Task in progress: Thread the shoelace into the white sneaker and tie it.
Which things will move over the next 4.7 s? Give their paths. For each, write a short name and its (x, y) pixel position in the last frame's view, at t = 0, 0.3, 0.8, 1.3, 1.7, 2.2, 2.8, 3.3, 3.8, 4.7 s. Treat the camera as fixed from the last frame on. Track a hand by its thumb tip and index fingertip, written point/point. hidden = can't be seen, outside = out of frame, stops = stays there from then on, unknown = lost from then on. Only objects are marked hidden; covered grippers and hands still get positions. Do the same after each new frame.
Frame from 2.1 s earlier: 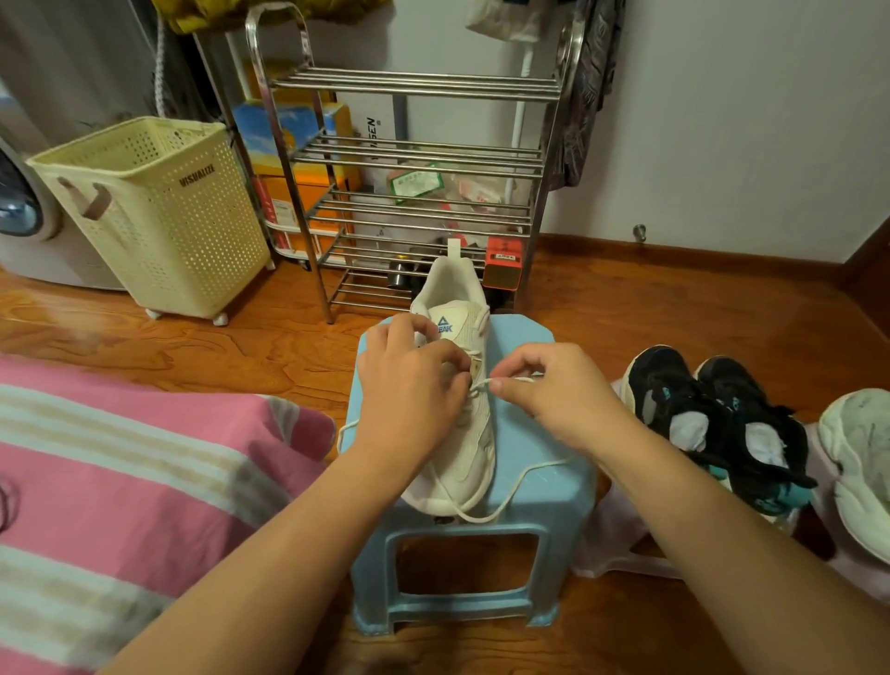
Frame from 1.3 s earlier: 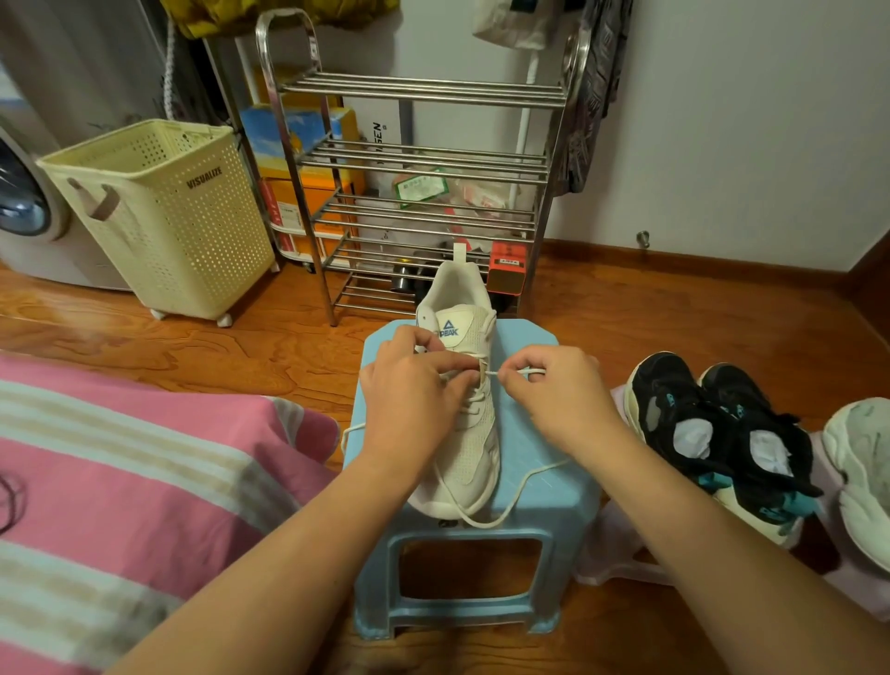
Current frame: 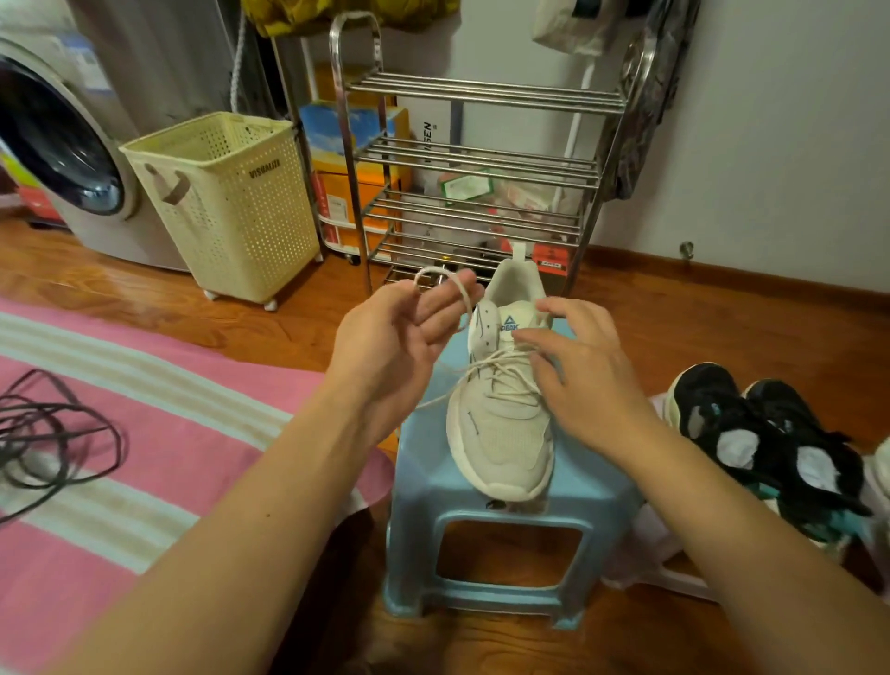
white shoelace: (494, 365) (495, 368) (478, 376) (501, 374) (502, 376) (498, 374) (497, 373) (515, 359) (517, 369) (521, 367)
left hand: (420, 291)/(431, 289) (318, 317)/(312, 318) (415, 368)/(412, 323) (462, 348)/(471, 357) (461, 350)/(471, 359) (471, 340)/(474, 347) (475, 331)/(480, 326) (492, 332)/(497, 319) (502, 345)/(493, 352) (503, 349)/(496, 339)
right hand: (536, 353)/(515, 331) (544, 333)/(529, 321) (492, 329)/(472, 320) (511, 290)/(508, 300) (503, 321)/(500, 325) (496, 339)/(483, 330) (490, 344)/(483, 346) (526, 325)/(516, 324) (526, 346)/(516, 346) (547, 344)/(525, 341)

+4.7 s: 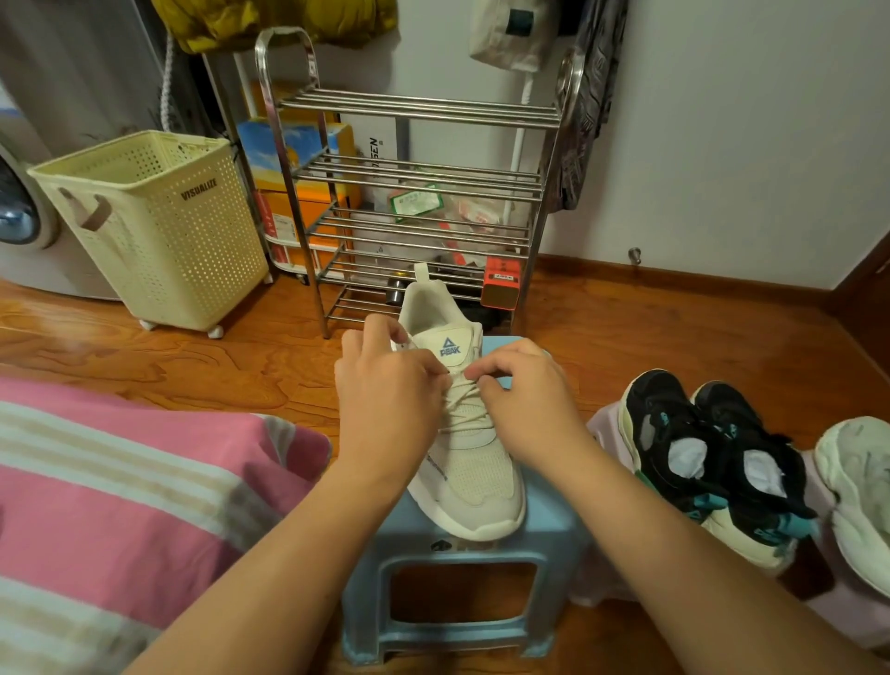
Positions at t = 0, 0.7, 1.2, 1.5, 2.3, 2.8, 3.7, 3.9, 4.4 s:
white sneaker with blue logo: (462, 416) (464, 405) (455, 410) (450, 412) (460, 420) (427, 450) stops
white shoelace: (462, 397) (467, 384) (463, 379) (459, 388) (467, 388) (447, 407) (450, 426) (448, 423) (426, 399)
left hand: (442, 378)/(434, 368) (448, 398)/(450, 386) (426, 382)/(423, 370) (429, 382)/(422, 368) (440, 393)/(428, 381) (414, 400)/(425, 373) (460, 383)/(466, 371) (460, 382)/(465, 379) (143, 341)/(136, 325)
right hand: (487, 370)/(464, 369) (480, 364)/(476, 356) (598, 342)/(588, 332) (490, 378)/(506, 402) (583, 327)/(571, 323) (629, 361)/(641, 330) (473, 390)/(471, 395) (472, 369)/(471, 360) (470, 368)/(458, 379)

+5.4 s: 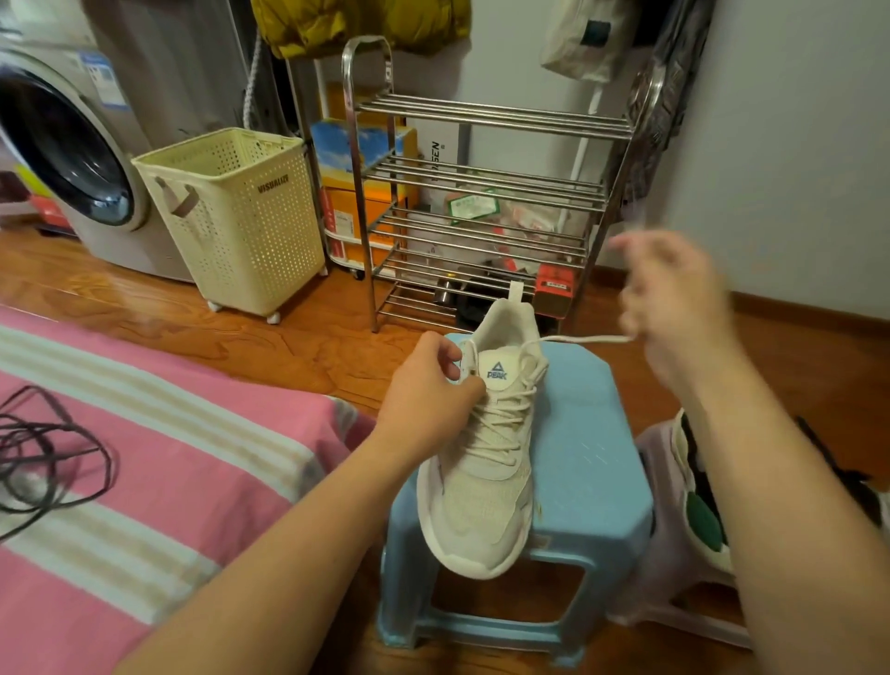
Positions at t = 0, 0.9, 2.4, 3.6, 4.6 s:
white sneaker with blue logo: (487, 438) (493, 439) (507, 439) (496, 443) (486, 438)
white shoelace: (501, 406) (489, 405) (510, 415) (500, 402) (482, 406)
left hand: (478, 377)/(464, 357) (457, 360)/(472, 367) (468, 352)/(469, 362) (480, 402)/(466, 365) (453, 385)/(456, 382)
right hand: (642, 239)/(612, 241) (482, 342)/(476, 353) (511, 317)/(492, 328) (483, 348)/(474, 353) (471, 371)/(467, 381)

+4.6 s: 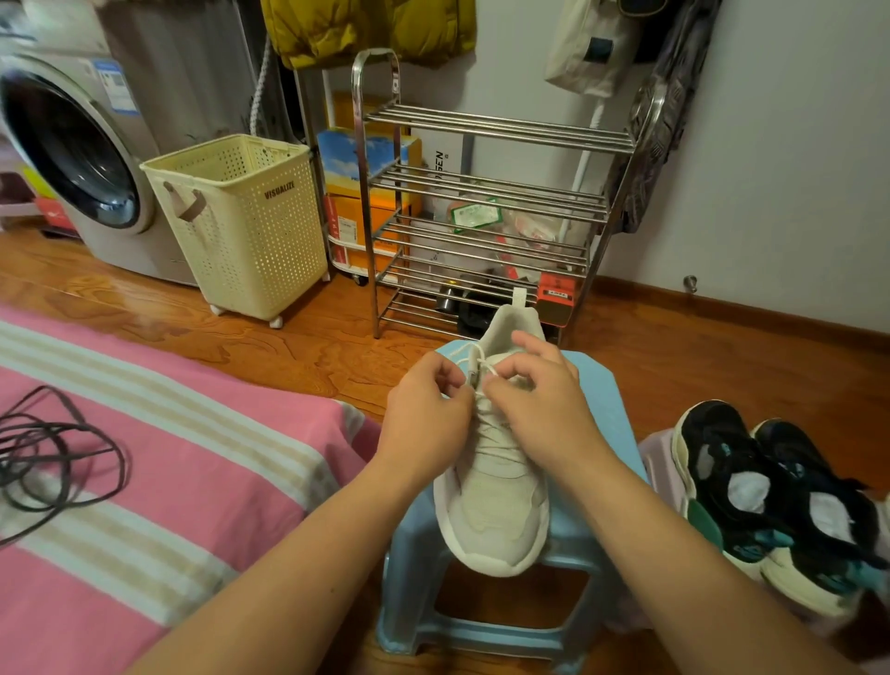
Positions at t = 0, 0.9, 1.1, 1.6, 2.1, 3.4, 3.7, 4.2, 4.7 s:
white shoelace: (492, 411) (492, 420) (501, 419) (499, 415) (497, 413) (513, 410) (515, 408) (524, 414) (525, 415)
left hand: (463, 390)/(467, 387) (372, 338)/(393, 358) (459, 377)/(462, 351) (463, 375)/(458, 382) (467, 379)/(471, 382) (494, 366)/(496, 353) (518, 351)/(524, 348) (519, 370)/(524, 371) (539, 366)/(542, 366)
right hand: (482, 377)/(478, 386) (508, 391)/(497, 362) (521, 376)/(513, 355) (520, 367)/(511, 350) (505, 373)/(493, 369) (562, 347)/(556, 350) (554, 353)/(541, 339) (548, 379)/(548, 373) (559, 381)/(561, 390)

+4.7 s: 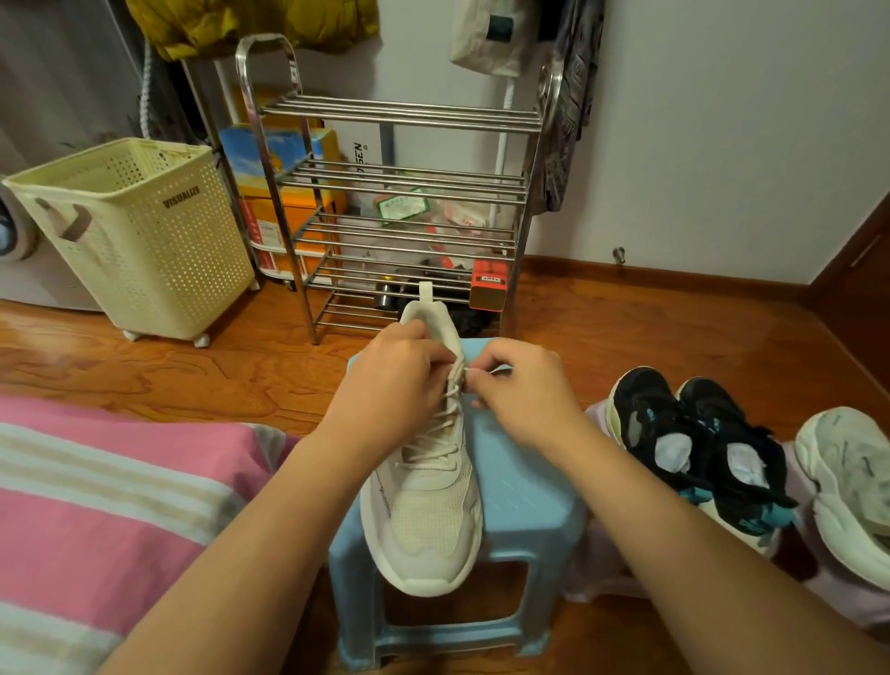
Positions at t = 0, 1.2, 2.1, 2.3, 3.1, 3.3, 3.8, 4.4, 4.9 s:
white shoelace: (441, 415) (426, 402) (425, 411) (429, 409) (431, 411) (431, 410) (430, 409) (427, 404) (429, 394)
left hand: (449, 362)/(454, 362) (356, 346)/(368, 363) (400, 380)/(379, 343) (397, 382)/(372, 358) (408, 410)/(387, 404) (412, 399)/(388, 409) (403, 390)/(371, 351) (324, 361)/(301, 367) (412, 327)/(430, 345)
right hand: (473, 375)/(473, 384) (489, 345)/(483, 335) (430, 345)/(420, 354) (435, 343)/(425, 350) (447, 400)/(447, 421) (437, 397)/(444, 414) (447, 399)/(447, 382) (519, 350)/(529, 344) (456, 298)/(447, 313)

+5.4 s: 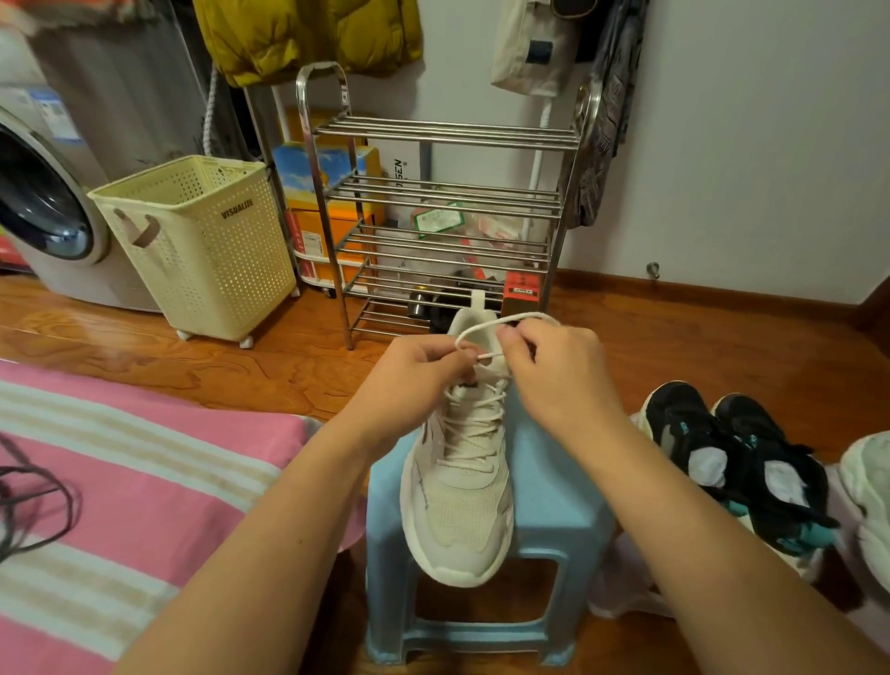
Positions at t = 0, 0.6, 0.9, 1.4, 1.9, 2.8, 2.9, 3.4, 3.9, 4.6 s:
white shoelace: (474, 387) (478, 404) (474, 406) (472, 402) (473, 400) (476, 398) (473, 399) (475, 391) (469, 393) (477, 409)
left hand: (470, 346)/(488, 365) (465, 366)/(477, 364) (462, 372)/(481, 362) (408, 384)/(416, 377) (449, 332)/(468, 342) (482, 368)/(496, 372) (482, 389)/(493, 379) (476, 351)/(467, 354) (429, 356)/(431, 360) (494, 366)/(499, 375)
right hand: (506, 329)/(511, 369) (482, 333)/(484, 401) (483, 343)/(476, 347) (547, 385)/(541, 390) (540, 369)/(522, 366) (506, 359)/(486, 358) (483, 378)/(468, 374) (490, 354)/(470, 333) (507, 367)/(502, 373) (481, 348)/(474, 324)

